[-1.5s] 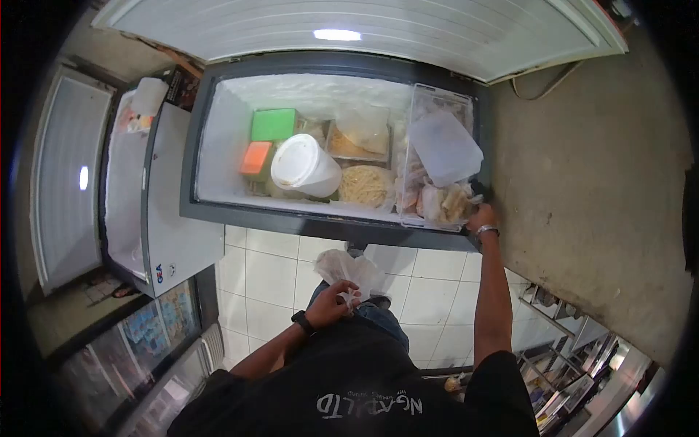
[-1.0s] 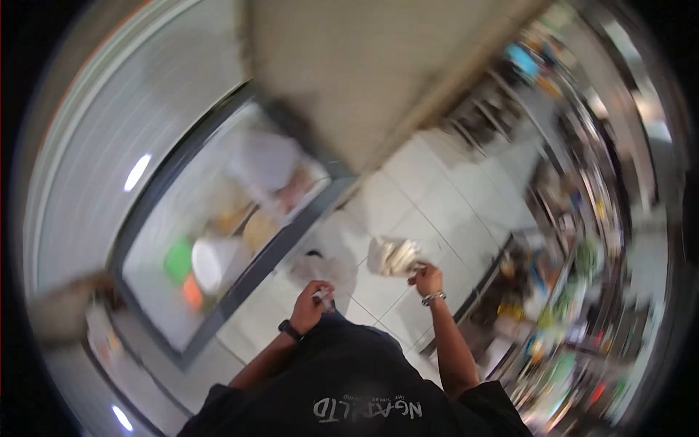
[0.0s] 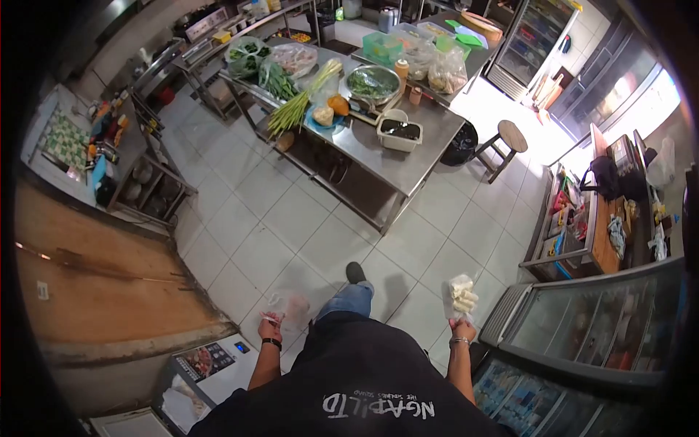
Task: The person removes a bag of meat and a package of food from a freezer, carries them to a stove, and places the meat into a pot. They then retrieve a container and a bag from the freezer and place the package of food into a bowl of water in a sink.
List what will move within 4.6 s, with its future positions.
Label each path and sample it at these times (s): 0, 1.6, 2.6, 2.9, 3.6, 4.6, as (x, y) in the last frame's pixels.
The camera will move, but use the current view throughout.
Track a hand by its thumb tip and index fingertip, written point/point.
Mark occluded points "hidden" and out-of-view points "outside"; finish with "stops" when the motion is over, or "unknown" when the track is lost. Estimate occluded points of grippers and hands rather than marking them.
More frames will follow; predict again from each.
clear plastic bag of meat: (291, 311) (377, 241) (297, 246) (267, 261) (186, 149) (143, 118)
package of pale food rolls: (462, 295) (468, 46) hidden hidden hidden hidden
left hand: (259, 308)/(269, 310) (351, 261)/(346, 270) (270, 249)/(262, 239) (235, 254)/(233, 247) (162, 144)/(156, 147) (129, 114)/(132, 110)
right hand: (458, 316)/(458, 315) (477, 51)/(476, 51) (320, 246)/(297, 240) (298, 273)/(284, 268) (198, 152)/(208, 158) (154, 117)/(156, 124)

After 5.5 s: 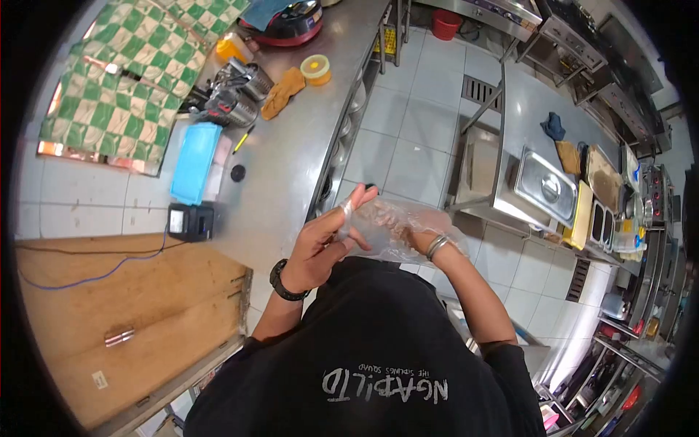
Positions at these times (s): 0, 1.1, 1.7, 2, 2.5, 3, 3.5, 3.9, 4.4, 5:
clear plastic bag of meat: (391, 227) (443, 33) outside outside outside outside outside outside outside hidden
left hand: (348, 243)/(362, 187) (435, 1)/outside outside outside outside outside outside outside outside outside
right hand: (400, 225)/(406, 220) (440, 61)/(438, 60) outside outside outside outside outside outside outside outside

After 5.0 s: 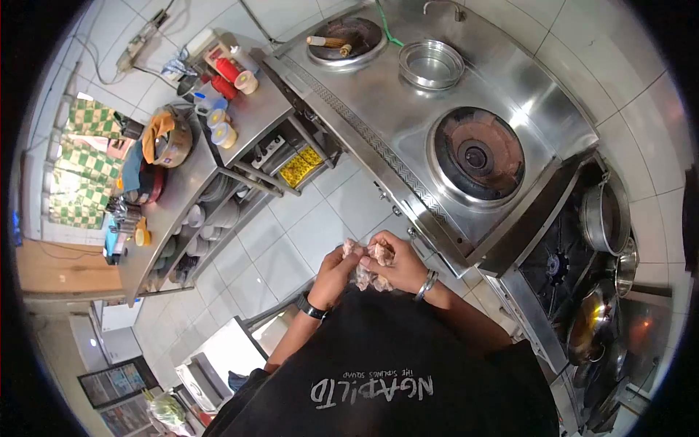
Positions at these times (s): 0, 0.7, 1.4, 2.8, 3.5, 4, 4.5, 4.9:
clear plastic bag of meat: hidden hidden hidden (360, 240) (382, 239) (363, 246) (357, 233) (331, 245)
large clump of frozen meat: (365, 269) (331, 261) (324, 260) (313, 245) (302, 249) (299, 237) (289, 258) (260, 292)
small piece of meat: hidden hidden hidden (463, 212) (588, 216) hidden hidden hidden
left hand: (357, 247)/(365, 250) (323, 240)/(332, 247) (316, 240)/(320, 253) (302, 230)/(316, 228) (287, 225)/(307, 215) (294, 222)/(315, 220) (275, 238)/(302, 230) (242, 266)/(266, 265)
right hand: (365, 257)/(373, 244) (329, 255)/(334, 246) (321, 255)/(328, 234) (482, 198)/(466, 188) (596, 214)/(594, 206) (627, 198)/(621, 190) (337, 251)/(327, 240) (336, 248)/(332, 235)

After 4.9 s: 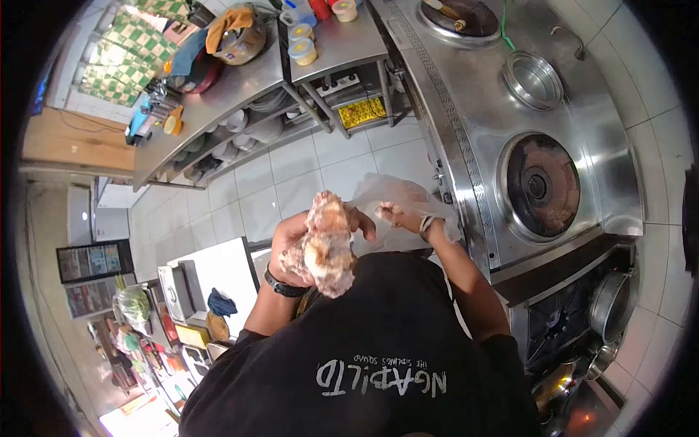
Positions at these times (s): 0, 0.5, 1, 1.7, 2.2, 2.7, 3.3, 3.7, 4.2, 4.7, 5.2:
clear plastic bag of meat: (399, 213) (395, 218) (394, 220) (388, 220) (439, 247) (416, 252) (274, 238) (203, 229) (210, 201) (154, 168) (137, 179)
large clump of frozen meat: (324, 247) (331, 242) (333, 245) (341, 229) (391, 228) (392, 228) hidden hidden hidden hidden hidden
small piece of meat: hidden hidden hidden (398, 225) (615, 311) hidden hidden hidden hidden hidden hidden
left hand: (312, 207)/(345, 218) (320, 211)/(357, 213) (318, 212)/(352, 217) (324, 200)/(351, 197) (386, 205)/(398, 206) (374, 210)/(384, 211) (294, 204)/(298, 199) (201, 203)/(218, 197) (188, 215)/(186, 212) (152, 170)/(147, 166) (143, 181)/(140, 182)
right hand: (388, 212)/(388, 198) (373, 213)/(374, 205) (380, 221)/(374, 207) (408, 220)/(391, 211) (625, 307)/(624, 307) (525, 256)/(523, 207) (341, 226)/(335, 210) (299, 211)/(292, 196) (227, 147)/(229, 140) (154, 155)/(148, 161) (130, 175)/(126, 180)

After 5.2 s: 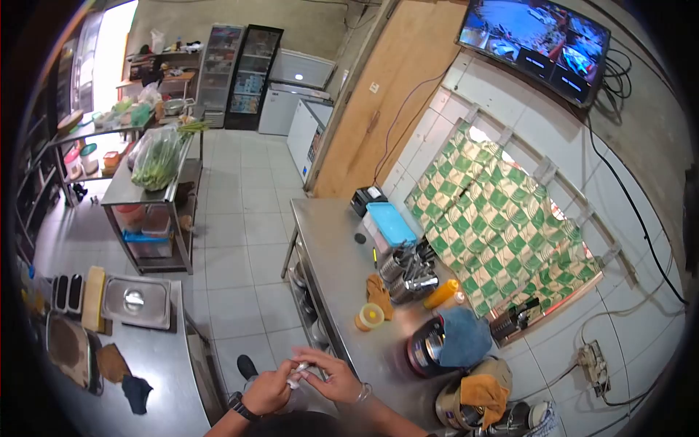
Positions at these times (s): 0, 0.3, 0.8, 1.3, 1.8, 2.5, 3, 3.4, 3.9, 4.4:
clear plastic bag of meat: (299, 379) (262, 301) (238, 207) (241, 141) (249, 111) (269, 93) (275, 84) (273, 78) (285, 80) (301, 84)
left hand: (293, 379)/(292, 366) (258, 289)/(254, 289) (232, 204)/(230, 201) (233, 140)/(235, 135) (230, 112)/(230, 109) (268, 103)/(267, 101) (272, 79)/(271, 82) (275, 78)/(274, 80) (278, 76)/(276, 75) (273, 87)/(270, 85)
right hand: (308, 370)/(300, 361) (273, 292)/(271, 284) (241, 191)/(232, 196) (241, 136)/(240, 140) (276, 104)/(274, 105) (270, 81)/(272, 82) (278, 85)/(279, 87) (273, 81)/(276, 74) (287, 81)/(288, 78) (305, 83)/(305, 84)

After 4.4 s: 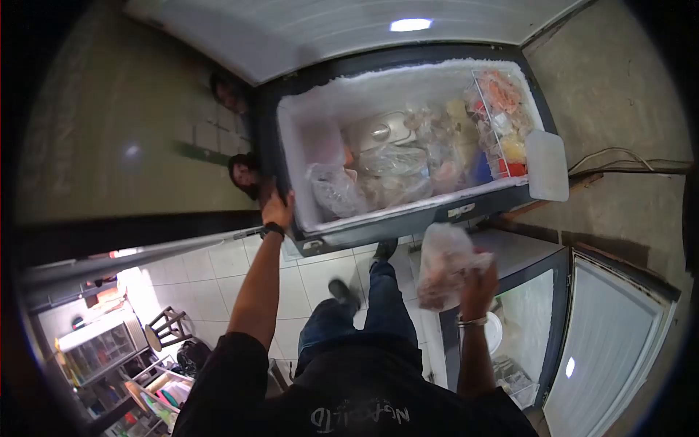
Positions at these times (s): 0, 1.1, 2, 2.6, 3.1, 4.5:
crumpled white plastic bag: (334, 190) (334, 190) (334, 190) (355, 173) (405, 148) (316, 175)
large clear bag of frozen food: (395, 169) (379, 158) (436, 157) stops
left hand: (293, 191)/(274, 177) (291, 176)/(271, 158) stops
right hand: (473, 266)/(476, 249) (394, 158)/(395, 135) (350, 189)/(342, 154) (378, 171)/(374, 170) (420, 155)/(414, 149) (318, 190)/(317, 181)

